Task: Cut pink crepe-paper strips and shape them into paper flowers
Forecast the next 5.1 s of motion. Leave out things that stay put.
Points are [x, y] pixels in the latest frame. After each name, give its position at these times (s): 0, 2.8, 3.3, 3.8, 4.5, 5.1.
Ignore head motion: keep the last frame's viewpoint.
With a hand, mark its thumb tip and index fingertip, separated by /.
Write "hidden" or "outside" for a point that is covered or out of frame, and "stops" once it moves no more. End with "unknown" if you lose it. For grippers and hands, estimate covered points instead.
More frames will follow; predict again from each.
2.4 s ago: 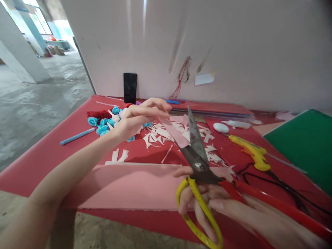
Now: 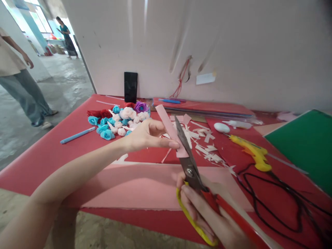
scissors with red and yellow handles: [192, 177] hidden [188, 168] [186, 162] [203, 164] [171, 155]
narrow pink crepe-paper strip: [171, 130] [178, 146] [178, 152] [175, 148] [166, 136] [159, 174]
left hand: [178, 148]/[179, 145] [179, 148]/[176, 147] [179, 154]/[176, 153] [178, 151]/[174, 150] [169, 137]/[169, 138] [161, 177]/[160, 176]

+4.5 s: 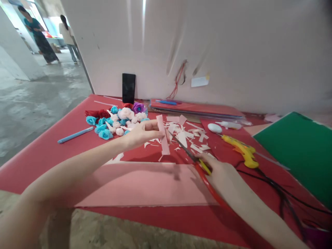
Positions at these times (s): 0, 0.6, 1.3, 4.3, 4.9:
scissors with red and yellow handles: [197, 161] [168, 153] [168, 153] [190, 189] [196, 191]
narrow pink crepe-paper strip: [163, 135] [156, 171] [166, 158] [175, 185] [174, 181]
left hand: [166, 136]/[166, 137] [158, 174]/[157, 173] [164, 167]/[165, 177] [166, 164]/[166, 164] [167, 164]/[167, 165]
right hand: [195, 166]/[194, 163] [158, 166]/[157, 167] [172, 152]/[175, 153] [196, 195]/[185, 179] [192, 197]/[185, 180]

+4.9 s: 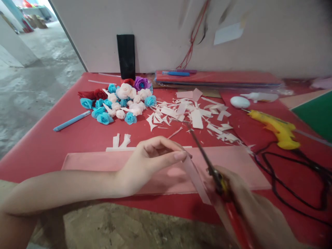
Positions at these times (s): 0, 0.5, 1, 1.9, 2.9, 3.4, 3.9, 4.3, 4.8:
scissors with red and yellow handles: [218, 181] [216, 143] [204, 144] [182, 146] [200, 172] [209, 184] [211, 184] [209, 183] [230, 152]
narrow pink crepe-paper strip: [195, 178] [187, 166] [191, 171] [186, 185] [190, 179] [188, 174] [190, 172] [188, 172] [188, 170]
left hand: [184, 155]/[183, 156] [181, 147]/[176, 152] [181, 147]/[199, 161] [187, 174]/[191, 181] [188, 162]/[177, 170] [186, 160]/[179, 168] [186, 160]/[182, 166] [187, 161]/[181, 167] [187, 157]/[179, 164]
right hand: [212, 188]/[203, 168] [185, 166]/[194, 148] unknown

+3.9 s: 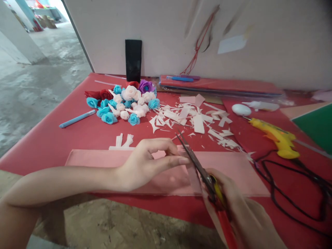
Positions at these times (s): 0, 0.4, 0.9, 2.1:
scissors with red and yellow handles: [211, 187] [209, 187] [231, 156] [231, 150]
narrow pink crepe-paper strip: [192, 173] [190, 173] [190, 171] [171, 150]
left hand: [189, 161]/[184, 166] [190, 162]/[184, 167] [190, 159]/[181, 164] [179, 148]/[182, 157]
right hand: [212, 201]/[204, 173] [210, 202]/[199, 176] [200, 169]/[202, 159] [199, 158]/[197, 145]

